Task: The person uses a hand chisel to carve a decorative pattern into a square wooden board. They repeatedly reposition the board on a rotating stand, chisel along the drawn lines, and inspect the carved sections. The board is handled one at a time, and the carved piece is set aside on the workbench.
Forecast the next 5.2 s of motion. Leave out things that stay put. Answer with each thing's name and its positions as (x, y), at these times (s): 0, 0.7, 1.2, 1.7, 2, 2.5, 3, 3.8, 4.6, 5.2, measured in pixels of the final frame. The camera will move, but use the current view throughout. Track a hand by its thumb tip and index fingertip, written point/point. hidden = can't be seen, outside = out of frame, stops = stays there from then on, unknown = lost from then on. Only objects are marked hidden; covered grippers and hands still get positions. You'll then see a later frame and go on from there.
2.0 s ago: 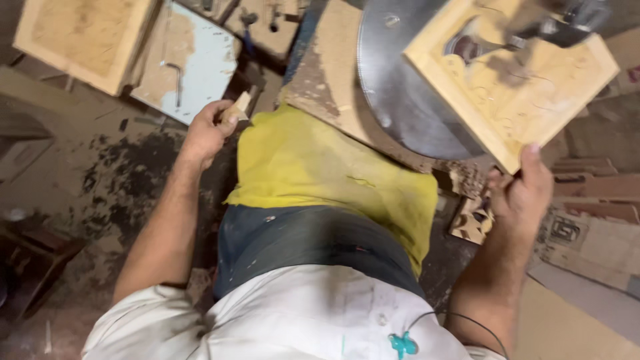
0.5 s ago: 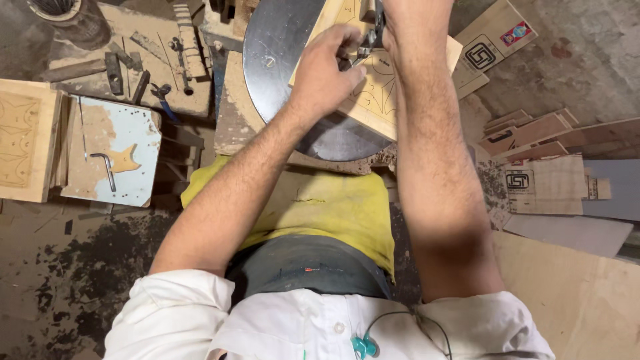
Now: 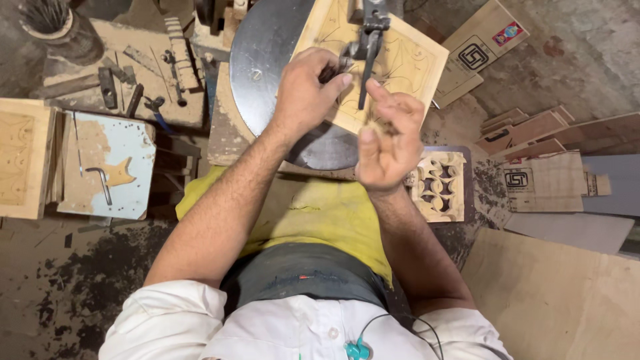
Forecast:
square wooden board with drawn pattern: (368, 64) (368, 64) (368, 64) (368, 64) (368, 64) (382, 65) (377, 59) (347, 49) (349, 49) (343, 50)
metal saw blade clamp with black lever: (370, 38) (368, 25) (368, 25) (369, 26) hidden hidden hidden (356, 28) stops
left hand: (348, 78)/(335, 71) (341, 81)/(331, 78) (337, 78)/(326, 77) (335, 66)/(327, 65) (338, 78)/(332, 62) (310, 88)/(289, 58) (309, 75)/(295, 54) (303, 69)/(336, 76) (297, 70)/(333, 77) (296, 72)/(330, 83)
right hand: (371, 114)/(381, 95) (341, 24)/(373, 5) (347, 19)/(373, 2) (352, 26)/(368, 20) (514, 29)/outside (445, 102)/(460, 102) (438, 109)/(418, 111) (403, 105)/(390, 100) (396, 107)/(388, 103) (393, 109)/(384, 103)

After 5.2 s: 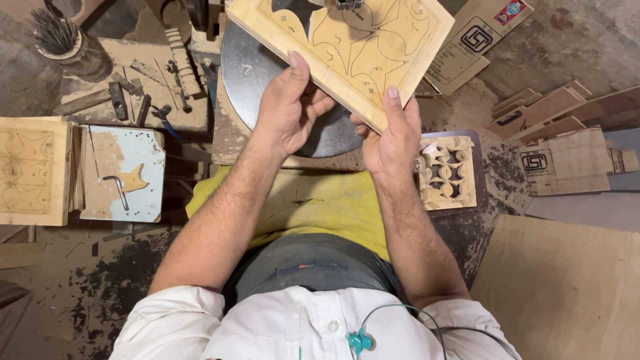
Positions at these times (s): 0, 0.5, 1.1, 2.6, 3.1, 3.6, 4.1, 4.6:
square wooden board with drawn pattern: (342, 30) (342, 32) (344, 29) (340, 30) (336, 38) (346, 40) (328, 43) (328, 43)
metal saw blade clamp with black lever: (348, 3) (348, 3) (348, 3) (348, 3) hidden hidden hidden (365, 1)
left hand: (294, 55)/(330, 65) (295, 54)/(334, 66) (298, 55)/(332, 66) (294, 55)/(332, 63) (293, 56)/(322, 63) (320, 85)/(312, 92) (345, 65)/(334, 40) (341, 53)/(331, 28)
right hand: (397, 90)/(388, 84) (396, 91)/(387, 82) (396, 90)/(389, 80) (391, 89)/(385, 78) (383, 86)/(374, 83) (391, 96)/(409, 118) unknown

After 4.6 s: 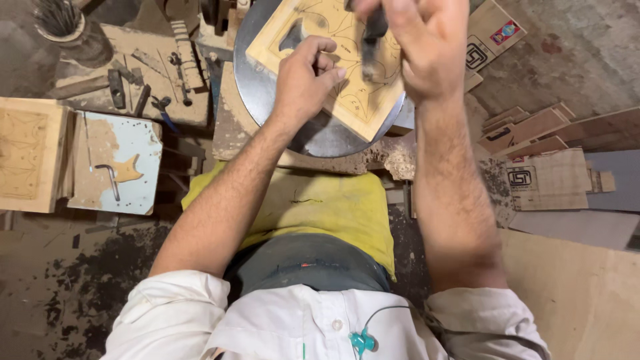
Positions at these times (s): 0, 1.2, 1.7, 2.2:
metal saw blade clamp with black lever: (374, 22) (363, 44) (362, 47) (350, 61)
left hand: (342, 71)/(335, 49) (350, 70)/(343, 41) (346, 71)/(344, 48) (341, 72)/(344, 58)

